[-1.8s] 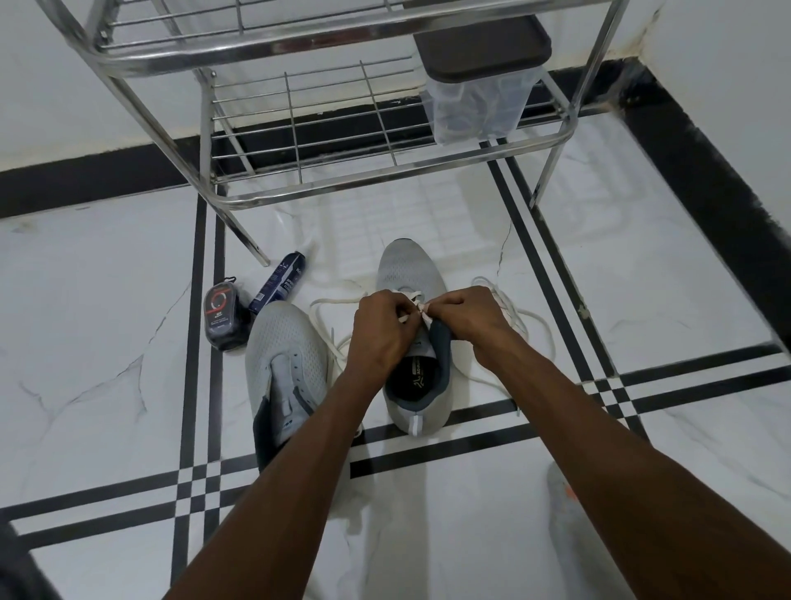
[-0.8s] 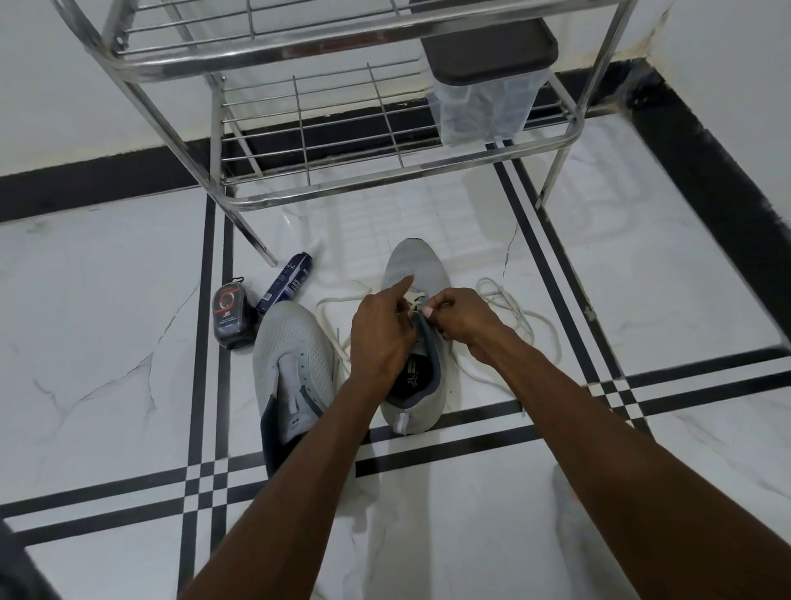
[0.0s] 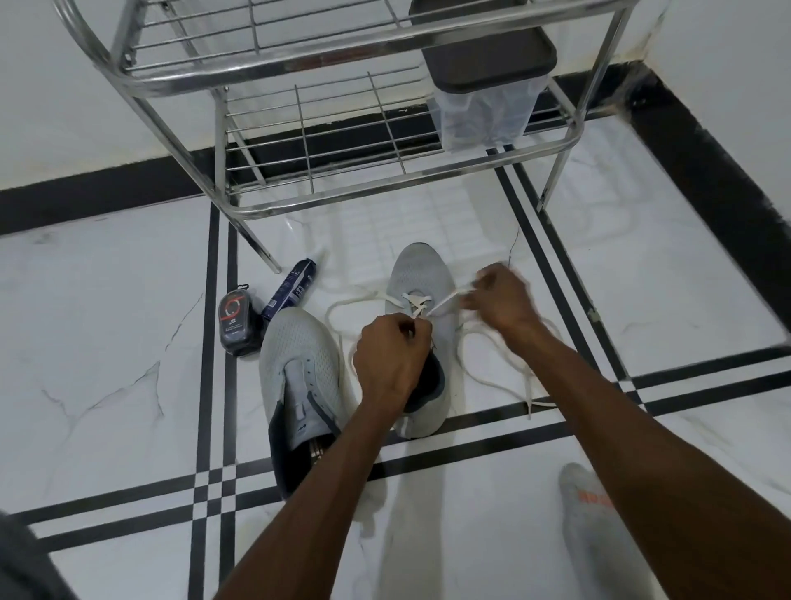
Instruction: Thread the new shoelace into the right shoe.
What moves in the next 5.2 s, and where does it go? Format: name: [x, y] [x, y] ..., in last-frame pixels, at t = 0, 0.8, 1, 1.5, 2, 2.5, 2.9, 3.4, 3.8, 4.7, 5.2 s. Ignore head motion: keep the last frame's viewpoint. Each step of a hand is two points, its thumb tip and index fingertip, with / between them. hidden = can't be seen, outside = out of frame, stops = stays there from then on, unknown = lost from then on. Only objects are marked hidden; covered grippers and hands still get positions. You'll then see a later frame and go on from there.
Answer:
white shoelace: [421, 304] [413, 304] [411, 305] [413, 306] [431, 289] [411, 303] [413, 301] [409, 301] [399, 303] stops
left hand: [417, 315]/[417, 339] [420, 324]/[412, 349] [415, 326]/[409, 347] [416, 327]/[414, 346] [437, 287]/[432, 286] [386, 260]/[380, 250] [408, 270]/[406, 259] [389, 286]/[387, 282] [415, 343]/[400, 331] [389, 314]/[393, 323] [352, 291]/[357, 294]
right hand: [468, 296]/[473, 285] [444, 307]/[445, 276] [478, 295]/[477, 306] [438, 319]/[440, 324] [451, 260]/[456, 268] [448, 267]/[455, 272] [439, 268]/[445, 273] [412, 290]/[404, 298] [406, 308]/[405, 309] [406, 320]/[407, 322] [408, 326]/[416, 338]

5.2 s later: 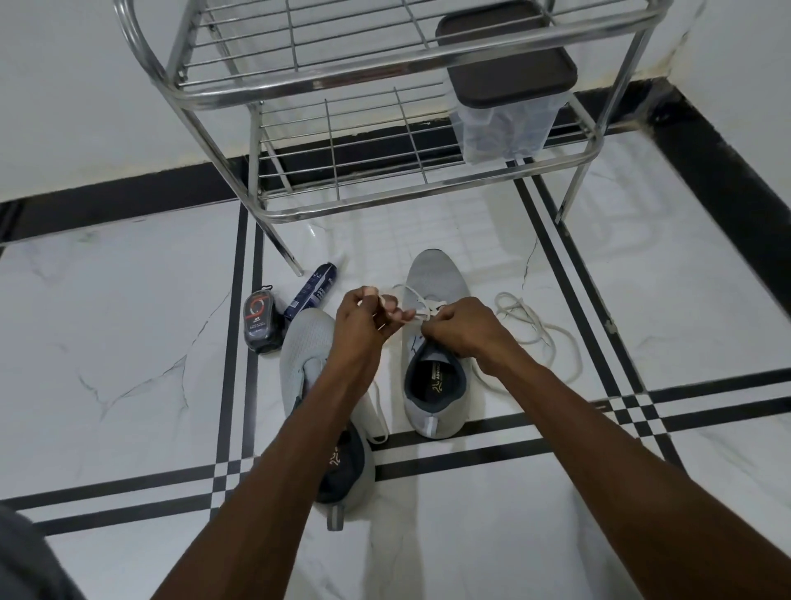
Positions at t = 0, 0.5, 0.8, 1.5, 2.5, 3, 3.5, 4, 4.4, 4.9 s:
white shoelace: [423, 309] [421, 311] [423, 310] [430, 308] [433, 312] [411, 321] [427, 314] [377, 311] [372, 310] [430, 309]
left hand: [374, 294]/[379, 297] [416, 327]/[407, 327] [396, 298]/[405, 311] [418, 328]/[410, 325] [401, 321]/[397, 315] [345, 292]/[348, 314] [343, 293]/[348, 315] [360, 294]/[364, 312] [341, 270]/[343, 281] [400, 291]/[407, 297]
right hand: [427, 330]/[435, 342] [422, 329]/[431, 338] [428, 329]/[431, 339] [431, 326]/[437, 336] [456, 306]/[444, 312] [424, 300]/[412, 307] [414, 278]/[402, 255] [371, 301]/[358, 290] [377, 304]/[374, 317] [442, 342]/[450, 327]

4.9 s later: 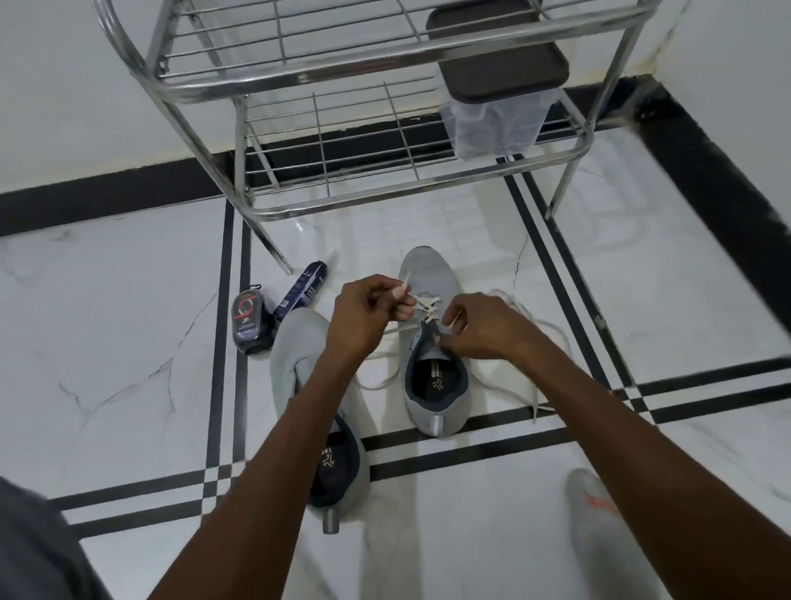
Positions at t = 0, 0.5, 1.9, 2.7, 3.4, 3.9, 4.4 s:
white shoelace: [425, 307] [433, 309] [434, 303] [433, 304] [458, 294] [431, 299] [430, 302]
left hand: [395, 289]/[402, 295] [427, 321]/[430, 320] [451, 322]/[445, 338] [441, 331]/[440, 345] [464, 289]/[459, 294] [416, 261]/[401, 240] [428, 272]/[430, 275]
right hand: [438, 340]/[445, 325] [455, 322]/[445, 324] [454, 317]/[449, 325] [506, 315]/[507, 291] [464, 265]/[467, 277] [456, 265]/[462, 273] [447, 267]/[451, 275]

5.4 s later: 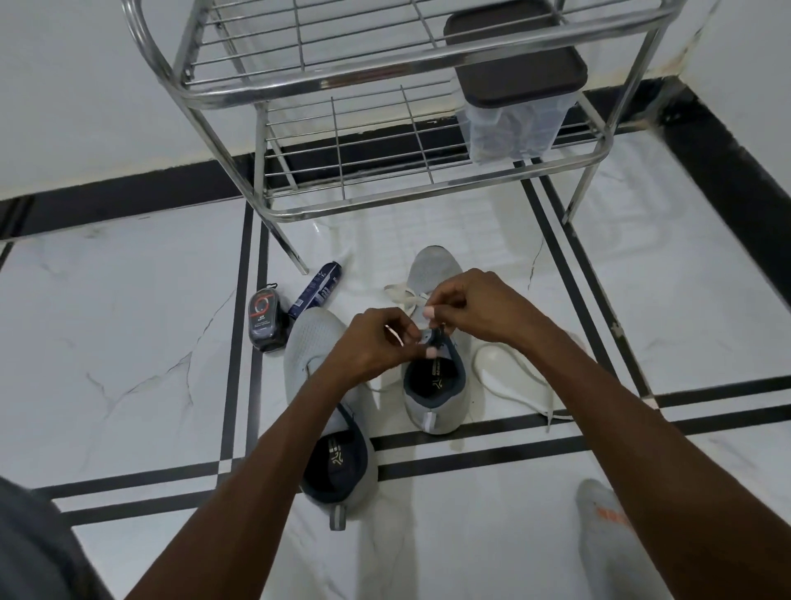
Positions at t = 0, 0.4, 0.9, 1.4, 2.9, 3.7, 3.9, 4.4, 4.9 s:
left hand: [434, 350]/[415, 340] [409, 331]/[413, 327] [409, 328]/[414, 326] [406, 324]/[408, 328] [389, 343]/[392, 340] [389, 310]/[387, 302] [400, 333]/[393, 329] [316, 272]/[319, 302] [333, 283]/[336, 312]
right hand: [426, 308]/[426, 312] [428, 330]/[424, 333] [422, 334]/[423, 337] [411, 322]/[427, 340] [429, 327]/[428, 334] [428, 327]/[428, 337] [445, 294]/[441, 308] [418, 282]/[406, 287] [404, 269]/[399, 246]

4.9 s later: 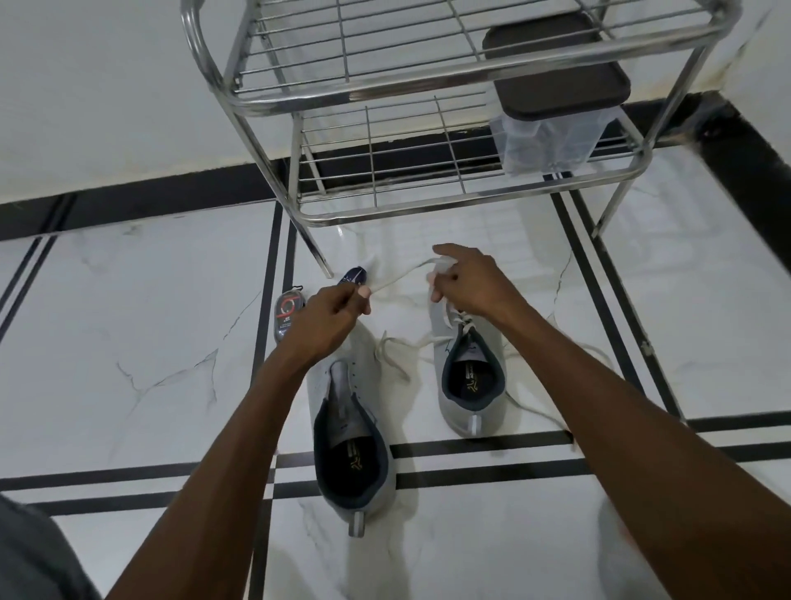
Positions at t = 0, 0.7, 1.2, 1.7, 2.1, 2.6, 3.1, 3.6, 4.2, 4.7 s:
white shoelace: [455, 317] [418, 313] [467, 305] [469, 301] [469, 298] [467, 302] [466, 306] [462, 312] [465, 310] [455, 311]
left hand: [367, 286]/[367, 315] [395, 280]/[392, 282] [465, 324]/[465, 322] [475, 331]/[472, 326] [476, 329]/[472, 328] [494, 332]/[482, 354] [486, 330]/[484, 356] [475, 333]/[478, 358] [447, 315]/[439, 331] [440, 316]/[442, 327]
right hand: [437, 274]/[433, 252] [427, 304]/[419, 285] [482, 335]/[482, 331] [495, 334]/[488, 333] [493, 333]/[487, 333] [500, 322]/[493, 328] [498, 324]/[494, 333] [495, 328]/[495, 334] [480, 312]/[479, 330] [478, 323]/[487, 329]

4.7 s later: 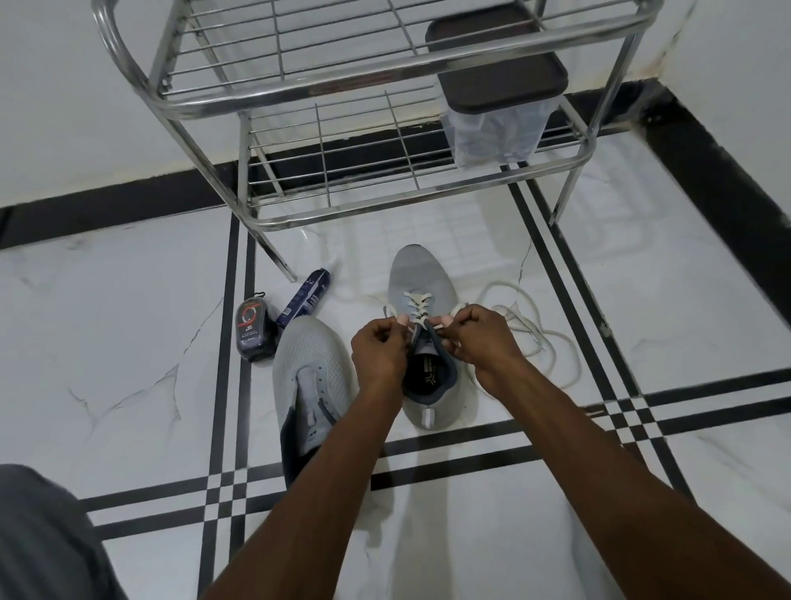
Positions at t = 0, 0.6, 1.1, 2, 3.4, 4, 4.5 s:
grey sneaker: [424, 336] [421, 340] [421, 340] [421, 340] [421, 340] [376, 298] [375, 299]
white shoelace: [419, 309] [402, 291] [425, 295] [421, 312] [412, 307] [402, 263] [404, 263]
left hand: [404, 315]/[407, 326] [397, 249]/[408, 252] [396, 249]/[428, 293] [344, 301]/[364, 317] [373, 196]/[386, 203] [350, 14]/[368, 16] [361, 8]/[374, 15]
right hand: [442, 319]/[450, 325] [403, 290]/[393, 299] [432, 289]/[433, 278] [463, 291]/[466, 307] [432, 177]/[411, 194] outside/[379, 26] [402, 1]/[384, 22]

